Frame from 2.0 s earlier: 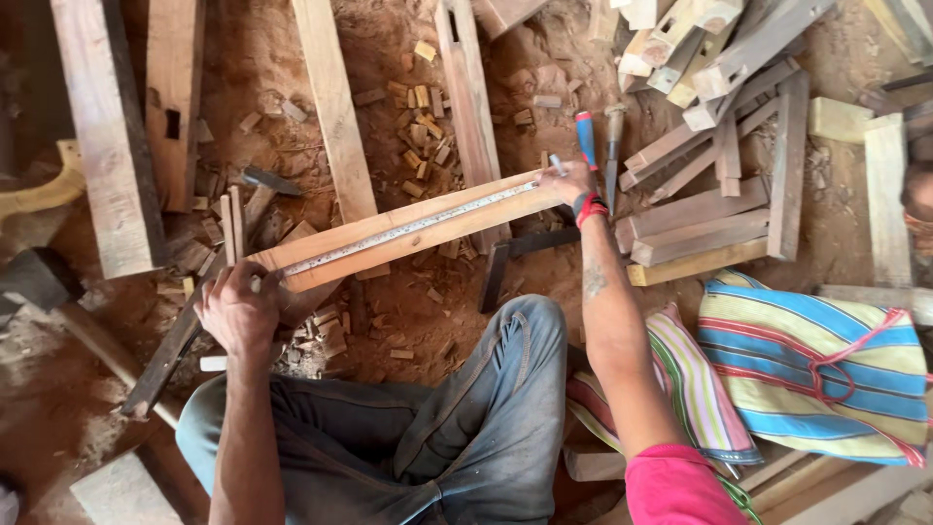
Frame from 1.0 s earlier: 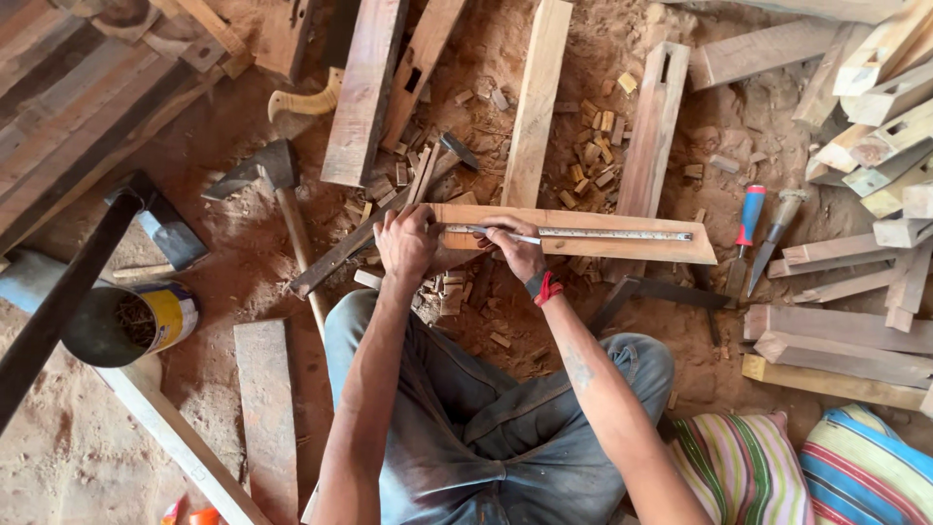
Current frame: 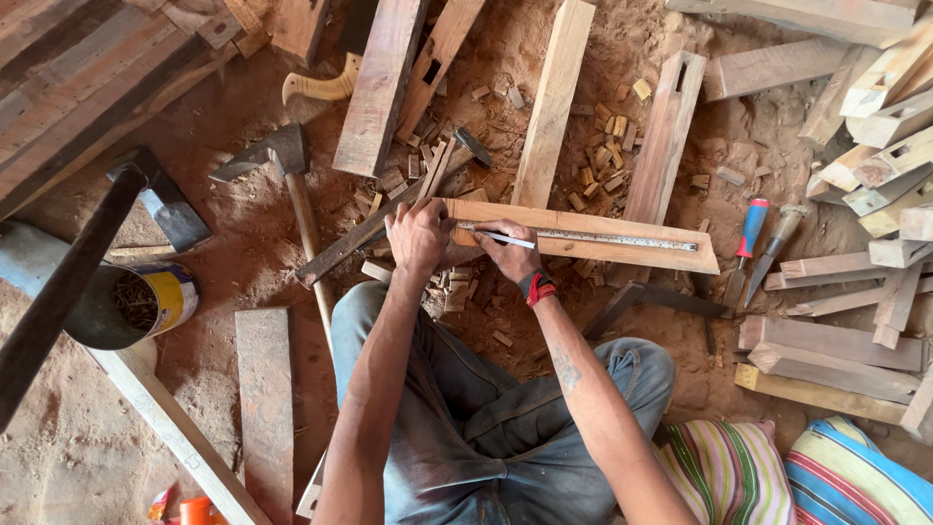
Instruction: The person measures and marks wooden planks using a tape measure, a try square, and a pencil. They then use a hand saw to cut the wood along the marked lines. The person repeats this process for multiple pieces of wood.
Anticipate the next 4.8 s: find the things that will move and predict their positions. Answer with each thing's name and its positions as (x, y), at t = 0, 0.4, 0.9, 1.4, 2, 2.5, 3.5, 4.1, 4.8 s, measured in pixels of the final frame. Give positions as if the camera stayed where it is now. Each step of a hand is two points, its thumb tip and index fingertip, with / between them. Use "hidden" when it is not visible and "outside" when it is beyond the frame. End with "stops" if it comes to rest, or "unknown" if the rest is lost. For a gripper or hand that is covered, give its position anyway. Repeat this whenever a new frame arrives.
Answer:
light wooden plank with angled end: (571, 238) (570, 237) (571, 236) (566, 237) (567, 248) (556, 243) (564, 236) (570, 237) (597, 248)
tape measure: (443, 223) (442, 224) (444, 223) (441, 224) (440, 241) (430, 233) (433, 225) (456, 268) (482, 317)
white pencil: (504, 238) (503, 238) (504, 240) (550, 219) (544, 255) (541, 237) (542, 216) (559, 285) (574, 289)
left hand: (458, 219)/(444, 209) (457, 218)/(443, 209) (456, 220)/(444, 211) (454, 225)/(441, 213) (445, 246)/(432, 237) (441, 236)/(428, 231) (442, 224)/(431, 219) (471, 268)/(452, 214) (514, 291)/(498, 245)
right hand: (476, 234)/(476, 224) (474, 234)/(475, 225) (474, 237)/(474, 229) (547, 253)/(556, 204) (544, 266)/(564, 227) (533, 260)/(557, 215) (530, 254)/(547, 207) (545, 296)/(568, 273) (565, 273)/(572, 266)

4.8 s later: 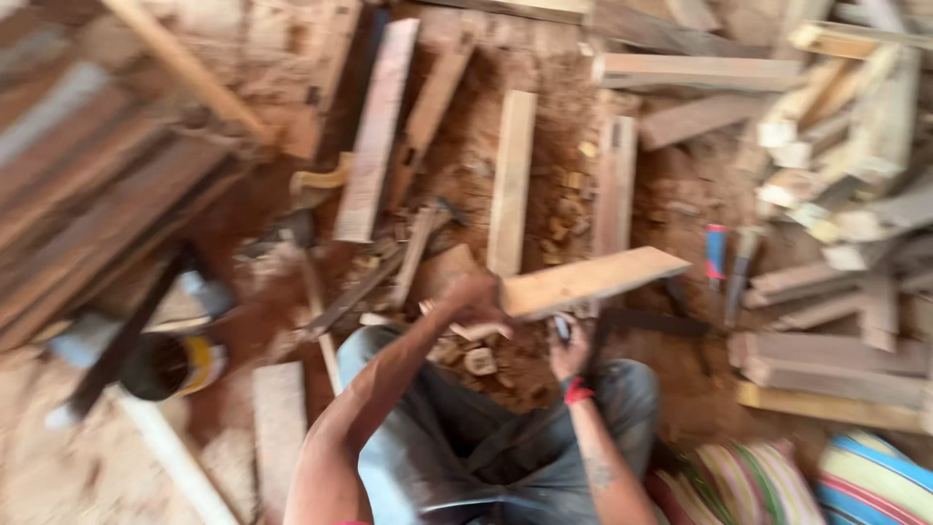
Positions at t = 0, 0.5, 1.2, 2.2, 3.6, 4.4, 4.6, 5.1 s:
light wooden plank with angled end: (571, 284) (419, 324) outside hidden hidden hidden hidden hidden
dark two-toned wooden plank: (376, 131) (376, 131) (376, 131) (361, 125) (582, 279) (571, 273) stops
white pencil: (561, 327) (554, 323) (543, 325) (534, 334) (641, 311) (505, 324) (459, 295) (418, 268)
left hand: (502, 331)/(485, 293) (384, 482)/(376, 430) (173, 505)/outside (345, 222)/(332, 204) (455, 285)/(447, 251) (505, 332)/(500, 321) (469, 299)/(477, 307) (422, 270)/(431, 274)
right hand: (550, 313)/(556, 306) (545, 312)/(548, 305) (535, 319)/(536, 308) (531, 328)/(533, 314) (620, 288)/(614, 288) (513, 335)/(504, 333) (515, 330)/(518, 321) (587, 309)/(617, 324)

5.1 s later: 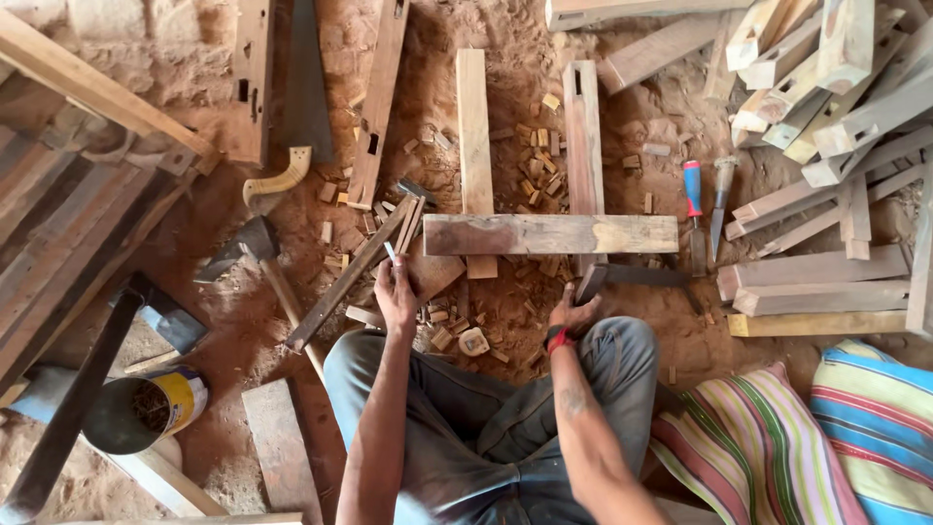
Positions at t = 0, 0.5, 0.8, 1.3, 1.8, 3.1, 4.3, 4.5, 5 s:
dark two-toned wooden plank: (550, 235) (550, 235) (550, 235) (550, 235) (550, 235) (550, 235) (568, 220) (568, 228) (569, 231)
white pencil: (392, 257) (391, 250) (379, 254) (382, 256) (387, 264) (428, 236) (444, 229) (450, 242) (450, 248)
dark metal try square: (615, 276) (521, 226) (462, 211) (451, 210) (451, 209) (450, 211) (655, 244) (574, 262) (488, 271)
left hand: (397, 258)/(407, 260) (398, 254)/(406, 257) (385, 258)/(396, 256) (393, 260)/(400, 261) (396, 256)/(398, 253) (438, 224)/(434, 217) (450, 269)/(453, 243) (451, 275)/(453, 253) (445, 285)/(452, 261)
right hand: (572, 267)/(604, 277) (505, 294)/(519, 266) (492, 280)/(477, 251) (490, 275)/(469, 249) (490, 277)/(468, 251) (487, 281)/(470, 257) (709, 291)/(700, 275) (630, 262)/(641, 246) (506, 240)/(496, 213)

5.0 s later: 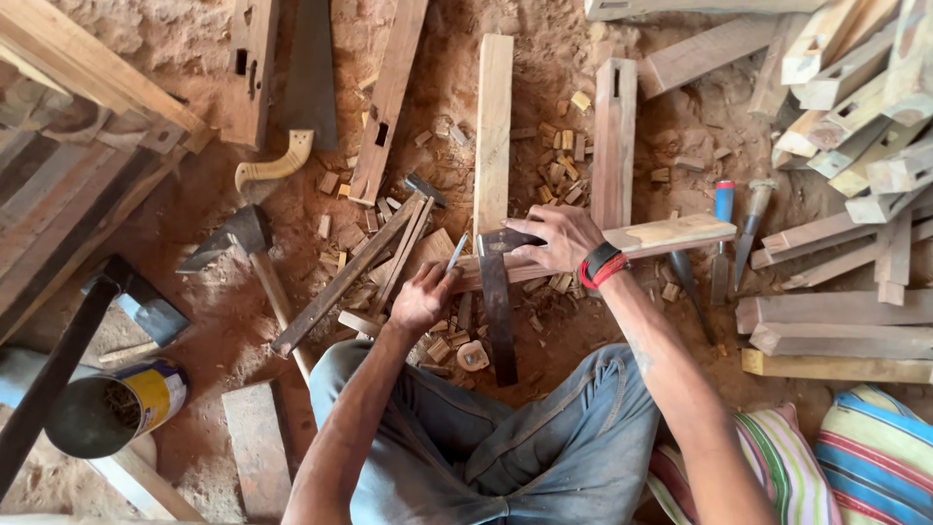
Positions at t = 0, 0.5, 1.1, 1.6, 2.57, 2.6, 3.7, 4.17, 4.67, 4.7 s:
dark two-toned wooden plank: (586, 249) (595, 240) (596, 243) (593, 251) (598, 248) (597, 248) (595, 230) stops
white pencil: (456, 252) (449, 232) (449, 233) (460, 252) (428, 254) (422, 255) (445, 242) (444, 259) stops
left hand: (447, 290)/(457, 267) (454, 278)/(453, 258) (453, 284)/(451, 259) (448, 289)/(458, 266) (440, 294)/(442, 255) (442, 299)/(436, 254) (450, 251)/(451, 238) (445, 253)/(454, 251) stops
right hand: (517, 252)/(509, 220) (500, 250)/(498, 215) (496, 251)/(497, 217) (504, 277)/(503, 232) (499, 268)/(515, 237) (499, 267)/(515, 237) (498, 242)/(515, 218) (499, 249)/(499, 213) stops

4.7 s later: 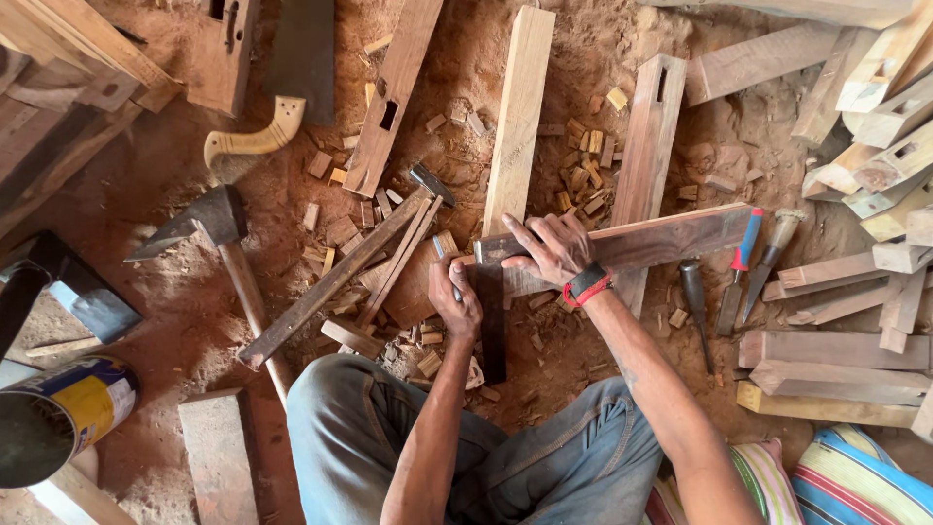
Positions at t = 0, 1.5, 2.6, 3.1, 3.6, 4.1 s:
white pencil: (448, 267) (447, 269) (459, 269) (454, 319) (451, 326) (456, 331)
dark metal try square: (491, 292) (490, 292) (493, 298) (495, 299) (490, 304) (472, 266)
left hand: (455, 261)/(456, 256) (454, 262)/(454, 257) (460, 264)/(457, 251) (457, 301)/(460, 289) (478, 334)/(463, 318) (478, 318)/(448, 302)
right hand: (504, 264)/(507, 215) (504, 264)/(504, 217) (485, 251)/(498, 213) (486, 251)/(495, 211) (483, 240)/(495, 201) (559, 242)/(590, 252)

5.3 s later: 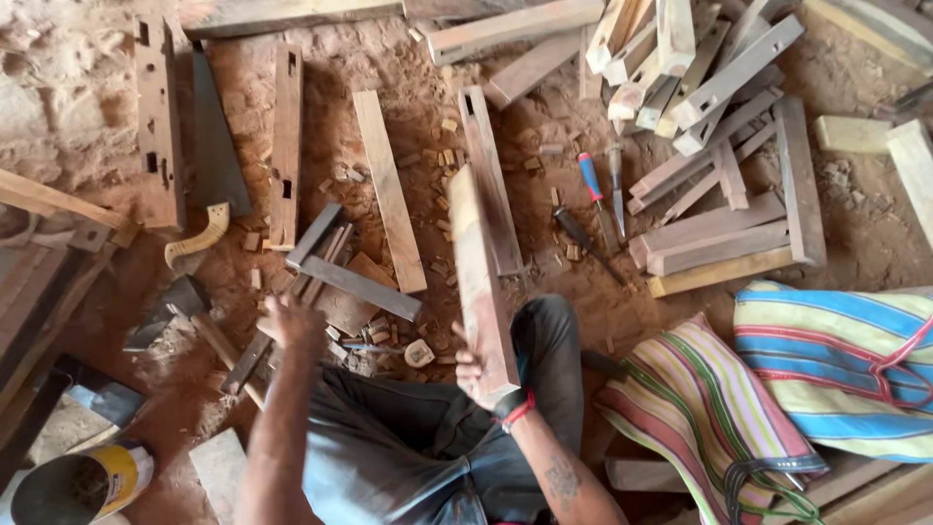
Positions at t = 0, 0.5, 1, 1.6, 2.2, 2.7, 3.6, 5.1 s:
dark two-toned wooden plank: (483, 284) (479, 298) (460, 290) (456, 296) (460, 286) (459, 282) (460, 289) (490, 332)
wooden marking gauge: (316, 280) (390, 360) (378, 379) (376, 403) (382, 329) (380, 334) (373, 389) (314, 338)
left hand: (314, 353)/(303, 332) (383, 433)/(384, 405) (465, 405)/(438, 373) (464, 415)/(434, 379) (471, 345)/(445, 317) (471, 357)/(446, 317) (461, 416)/(435, 370) (503, 320)/(429, 253)
right hand: (483, 326)/(454, 326) (479, 351)/(448, 347) (451, 372)/(430, 368) (452, 364)/(436, 368) (464, 352)/(441, 346) (460, 349)/(437, 348) (458, 337)/(438, 348) (488, 215)/(466, 195)

